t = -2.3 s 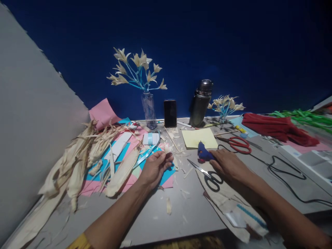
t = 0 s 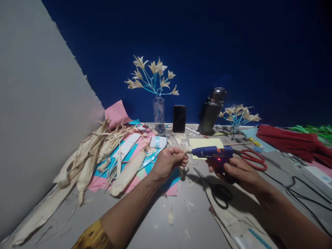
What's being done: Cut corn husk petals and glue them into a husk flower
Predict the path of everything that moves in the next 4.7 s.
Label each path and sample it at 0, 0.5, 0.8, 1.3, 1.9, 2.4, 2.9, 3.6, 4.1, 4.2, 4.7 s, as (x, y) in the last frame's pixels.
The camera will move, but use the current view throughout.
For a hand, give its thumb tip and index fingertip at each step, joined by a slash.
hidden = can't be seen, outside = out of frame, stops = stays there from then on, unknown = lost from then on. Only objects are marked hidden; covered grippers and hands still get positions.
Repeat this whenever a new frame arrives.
blue hot glue gun: (215, 154) (216, 155) (216, 156) (216, 157) (215, 160) (222, 158) (222, 159) (218, 162) stops
small corn husk flower: (186, 149) (186, 150) (186, 151) (187, 150) (186, 149) (185, 149) (189, 151) (189, 154) stops
right hand: (223, 165)/(210, 168) (223, 166)/(211, 167) (222, 167)/(212, 168) (221, 169)/(213, 171) (222, 171)/(210, 168) (228, 167)/(214, 165) (229, 168)/(216, 173) (223, 171)/(217, 181) (222, 173)/(218, 183) stops

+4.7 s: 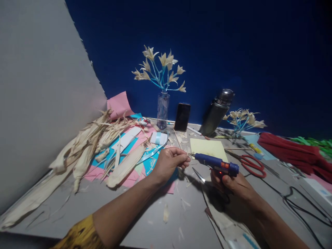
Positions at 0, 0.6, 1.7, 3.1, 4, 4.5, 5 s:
blue hot glue gun: (218, 165) (221, 172) hidden (239, 171) stops
small corn husk flower: (190, 154) (186, 150) (187, 151) (192, 155) (198, 162) (196, 160) (198, 165)
left hand: (190, 156)/(186, 157) (187, 153)/(182, 156) (188, 155)/(182, 158) (193, 159)/(188, 161) (198, 168)/(193, 170) (197, 167)/(191, 170) (198, 171)/(192, 174)
right hand: (223, 176)/(219, 186) (227, 184)/(223, 177) unknown

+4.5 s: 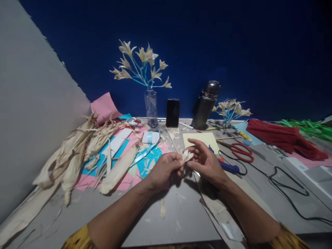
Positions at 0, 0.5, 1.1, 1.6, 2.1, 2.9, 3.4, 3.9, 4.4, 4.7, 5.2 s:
small corn husk flower: (187, 156) (189, 161) (187, 160) (185, 164) (187, 160) (188, 160) (187, 156) (188, 158) (189, 157) (191, 160) (192, 160)
left hand: (188, 163)/(182, 166) (188, 167)/(183, 171) (187, 167)/(182, 171) (183, 168)/(181, 169) (186, 163)/(184, 165) (184, 161)/(186, 167) (179, 157)/(180, 163) (181, 159)/(182, 164) (185, 158)/(183, 164) (186, 160)/(184, 166) (187, 161)/(184, 167)
right hand: (187, 164)/(189, 142) (186, 166)/(186, 145) (186, 166)/(186, 146) (188, 165)/(185, 163) (191, 161)/(189, 161) (190, 160)/(190, 161) (194, 158)/(194, 152) (191, 159)/(190, 161) (187, 164)/(187, 165) stops

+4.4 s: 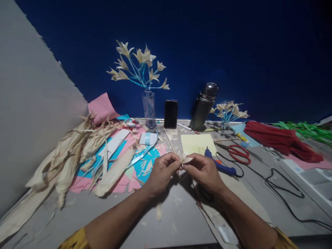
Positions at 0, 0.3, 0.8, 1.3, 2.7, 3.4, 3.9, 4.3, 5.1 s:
small corn husk flower: (186, 159) (188, 162) (189, 162) (186, 158) (175, 158) (172, 157) (172, 157) (172, 157) hidden
left hand: (182, 161)/(180, 166) (183, 162)/(181, 169) (184, 163)/(181, 169) (183, 163)/(181, 167) (162, 161)/(163, 166) (154, 155)/(151, 159) unknown

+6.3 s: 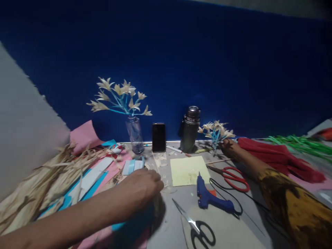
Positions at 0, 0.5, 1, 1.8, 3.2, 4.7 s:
blue hot glue gun: (209, 198) (209, 198) (209, 198) (217, 179) (257, 179) (198, 176)
translucent glue stick: hidden hidden (252, 159) outside hidden (175, 235)
pale yellow paper sheet: (189, 170) (189, 170) (189, 170) (189, 167) (190, 176) (184, 181)
left hand: (156, 190)/(153, 197) (150, 189)/(144, 193) (185, 205)/(187, 186) (168, 217)/(170, 235) (176, 183)/(177, 189) (187, 220)/(182, 227)
right hand: (218, 133)/(218, 131) (229, 131)/(228, 131) (252, 193)/(246, 189) (219, 193)/(216, 175) (252, 186)/(242, 174) (192, 191)/(196, 184)

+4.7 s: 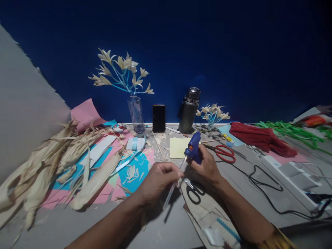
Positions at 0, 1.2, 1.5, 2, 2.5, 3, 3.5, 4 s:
blue hot glue gun: (193, 148) (186, 157) (186, 157) (185, 159) (192, 156) (215, 143) (213, 148) (207, 151)
translucent glue stick: (175, 183) (166, 197) (167, 199) (169, 201) (179, 191) (239, 155) (238, 160) (234, 159)
left hand: (185, 173)/(180, 179) (183, 174)/(179, 185) (182, 174)/(181, 186) (182, 174)/(181, 185) (182, 169)/(180, 178) (146, 143)/(144, 152) (134, 163)/(132, 170) (151, 167)/(155, 170)
right hand: (188, 158)/(192, 153) (186, 168)/(186, 162) (185, 168)/(185, 163) (186, 170)/(186, 165) (193, 164)/(191, 159) (212, 157)/(202, 148) (209, 161)/(201, 150) (204, 165)/(196, 153)

